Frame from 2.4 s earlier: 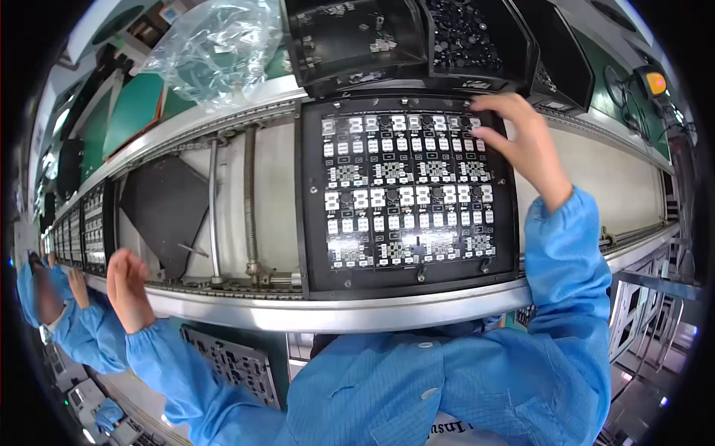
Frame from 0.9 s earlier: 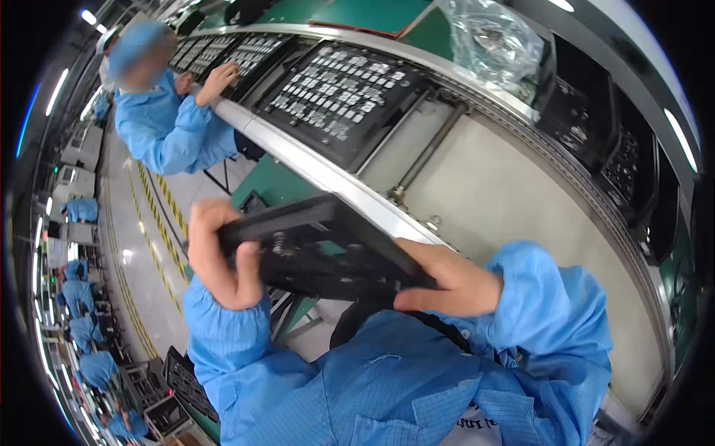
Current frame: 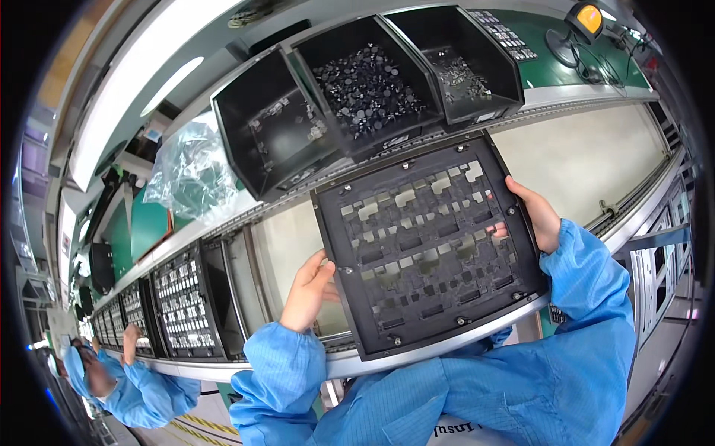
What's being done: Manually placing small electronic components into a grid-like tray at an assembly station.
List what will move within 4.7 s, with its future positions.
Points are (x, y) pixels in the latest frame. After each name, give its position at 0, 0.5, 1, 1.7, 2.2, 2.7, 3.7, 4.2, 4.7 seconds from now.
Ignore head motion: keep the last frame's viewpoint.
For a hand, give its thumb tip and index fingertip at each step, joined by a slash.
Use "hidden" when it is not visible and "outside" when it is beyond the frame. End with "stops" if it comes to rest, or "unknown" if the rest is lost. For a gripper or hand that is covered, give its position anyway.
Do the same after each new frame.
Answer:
black slotted carrier tray: (427, 245) (432, 233) (486, 192) (486, 189) (484, 188) (430, 232) stops
black and white circuit board panel: hidden hidden (630, 300) (604, 306) (579, 321) (568, 104) (572, 66) (508, 146) (466, 281)
left hand: (331, 263)/(332, 250) (326, 248)/(330, 236) (377, 194)/(379, 186) (369, 189)/(384, 191) (371, 210)/(379, 207) (359, 247)/(349, 213) (370, 264)/(378, 232) (450, 286)/(427, 219) (371, 242)/(388, 227)
right hand: (509, 174)/(488, 197) (505, 171)/(485, 193) (619, 262)/(621, 253) (592, 317)/(590, 313) (549, 356)/(554, 334) (601, 162)/(593, 146) (609, 118)/(606, 114) (538, 297)/(551, 207) (554, 271)/(546, 215)

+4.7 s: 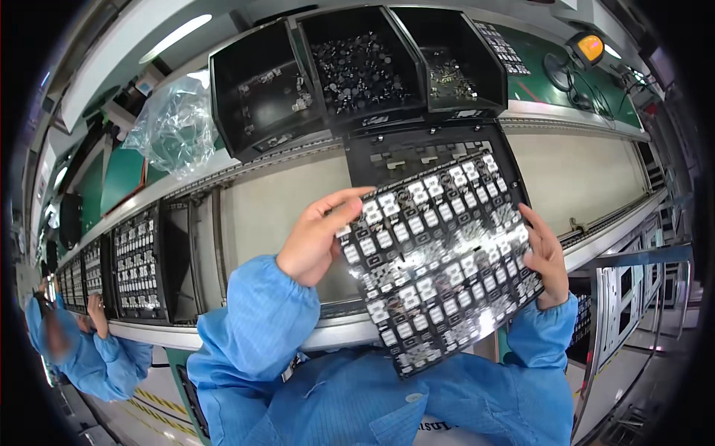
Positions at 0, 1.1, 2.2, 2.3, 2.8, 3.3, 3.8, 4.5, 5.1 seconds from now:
black and white circuit board panel: (441, 256) (445, 202) (417, 206) (417, 204) (413, 193) stops
left hand: (358, 203)/(374, 193) (388, 291)/(399, 277) (382, 291)/(381, 249) (380, 295)/(379, 248) (369, 282)/(367, 248) (341, 183)/(346, 163) (329, 167)/(331, 145) (326, 160)/(331, 138) (306, 208)/(289, 168)
right hand: (527, 255)/(520, 207) (524, 205)/(522, 176) (482, 258)/(473, 220) (472, 281)/(460, 236) (453, 267)/(451, 230) (505, 264)/(492, 231) (463, 170)/(459, 155) (396, 127)/(402, 127) (440, 120)/(443, 113)

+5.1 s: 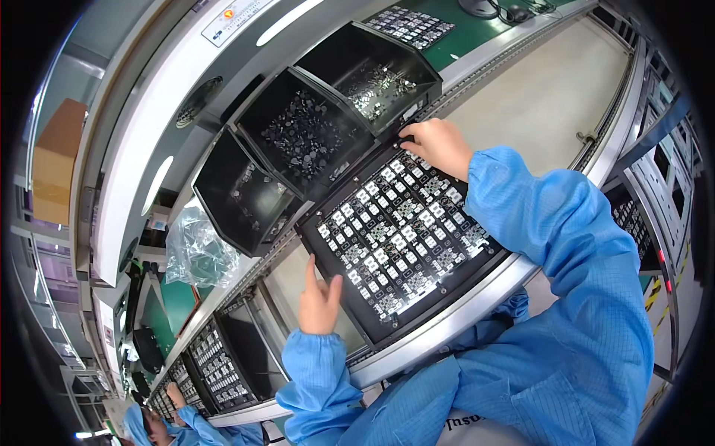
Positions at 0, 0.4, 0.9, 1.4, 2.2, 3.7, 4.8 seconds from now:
black slotted carrier tray: (402, 234) (400, 236) (438, 207) (432, 234) stops
black and white circuit board panel: (404, 231) (402, 232) (441, 204) (433, 228) stops
left hand: (338, 280)/(310, 255) (346, 285)/(310, 258) (383, 277)/(354, 234) (325, 177)/(331, 171) (350, 193)/(351, 184) (363, 218)/(359, 200) (364, 210)/(364, 184)
right hand: (408, 146)/(407, 137) (399, 147)/(404, 144) (395, 102)/(389, 89) (378, 113)/(373, 112) (392, 174)/(382, 177) (392, 194)/(378, 186) (382, 161)/(372, 160)

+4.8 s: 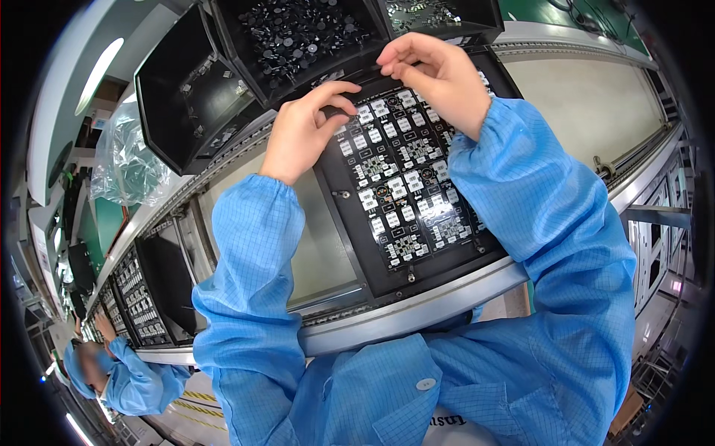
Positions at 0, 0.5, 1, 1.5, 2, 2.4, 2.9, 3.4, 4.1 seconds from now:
small round black component: (352, 115) hidden hidden hidden hidden hidden (306, 159) stops
small round black component: hidden hidden hidden hidden hidden hidden hidden (288, 203) (308, 209)
small metal component: hidden hidden hidden hidden hidden hidden hidden (401, 37) (357, 223)
left hand: (344, 124)/(354, 90) (343, 121)/(360, 95) (343, 125)/(361, 101) (340, 128)/(353, 107) (334, 132)/(354, 118) (283, 77)/(292, 73) (319, 59)/(317, 42) (286, 204)/(283, 189) (306, 222)/(308, 203)
right hand: (394, 67)/(380, 62) outside (408, 25)/(399, 20) (413, 24)/(408, 22) (404, 26)/(396, 19) (414, 30)/(414, 25) (442, 4)/(434, 4) (417, 44)/(402, 35) (369, 220)/(355, 215)

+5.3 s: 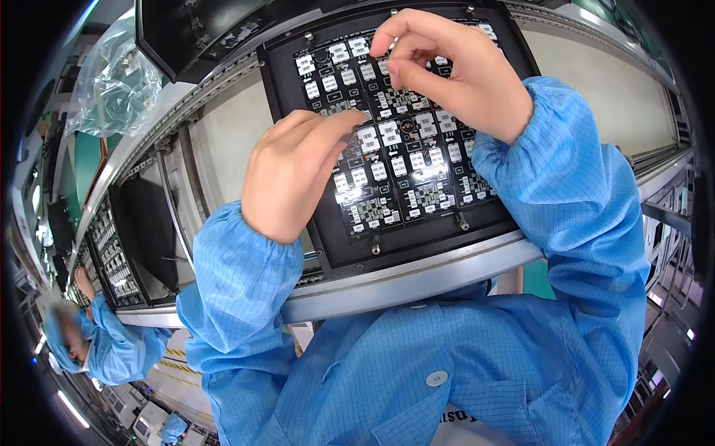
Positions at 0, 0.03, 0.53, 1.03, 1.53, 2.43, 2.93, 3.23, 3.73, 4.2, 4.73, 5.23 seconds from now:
small round black component: (347, 136) (348, 136) hidden hidden hidden (455, 105) stops
small round black component: hidden hidden hidden hidden hidden hidden hidden outside (440, 22) (438, 24) hidden hidden
small metal component: hidden hidden hidden hidden hidden hidden outside (457, 9) (453, 24) hidden hidden hidden
left hand: (342, 147)/(359, 120) (341, 147)/(358, 119) (329, 151)/(350, 121) (325, 148)/(345, 113) (319, 161)/(351, 123) (373, 1)/outside outside outside (433, 28)/(442, 20) (431, 27)/(442, 17) (410, 29)/(429, 20) (410, 42)/(434, 35)
right hand: (402, 72)/(387, 56) (403, 72)/(389, 53) (405, 63)/(392, 45) (412, 58)/(403, 41) outside outside outside (462, 34)/(454, 20) (462, 33)/(453, 13) outside outside outside

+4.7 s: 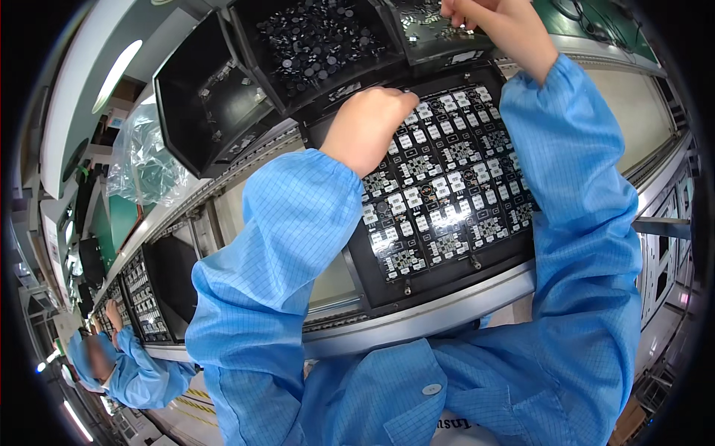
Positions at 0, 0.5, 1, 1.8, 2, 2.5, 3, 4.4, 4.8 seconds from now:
small round black component: hidden hidden hidden hidden hidden hidden (365, 40) (379, 210) hidden
small metal component: hidden hidden hidden (420, 127) (414, 202) hidden hidden hidden hidden
left hand: (393, 120)/(409, 109) (395, 131)/(415, 121) (407, 113)/(415, 102) (360, 59)/(357, 60) (361, 63)/(360, 60) (362, 60)/(362, 57) (360, 51)/(363, 38) (368, 215)/(379, 192) (360, 221)/(383, 207)
right hand: (453, 5)/outside (443, 48)/(430, 35) (439, 40)/(429, 31) (441, 122)/(424, 124) (428, 200)/(418, 198) (422, 217)/(410, 212) (447, 81)/(440, 70) (438, 22)/(437, 19) outside

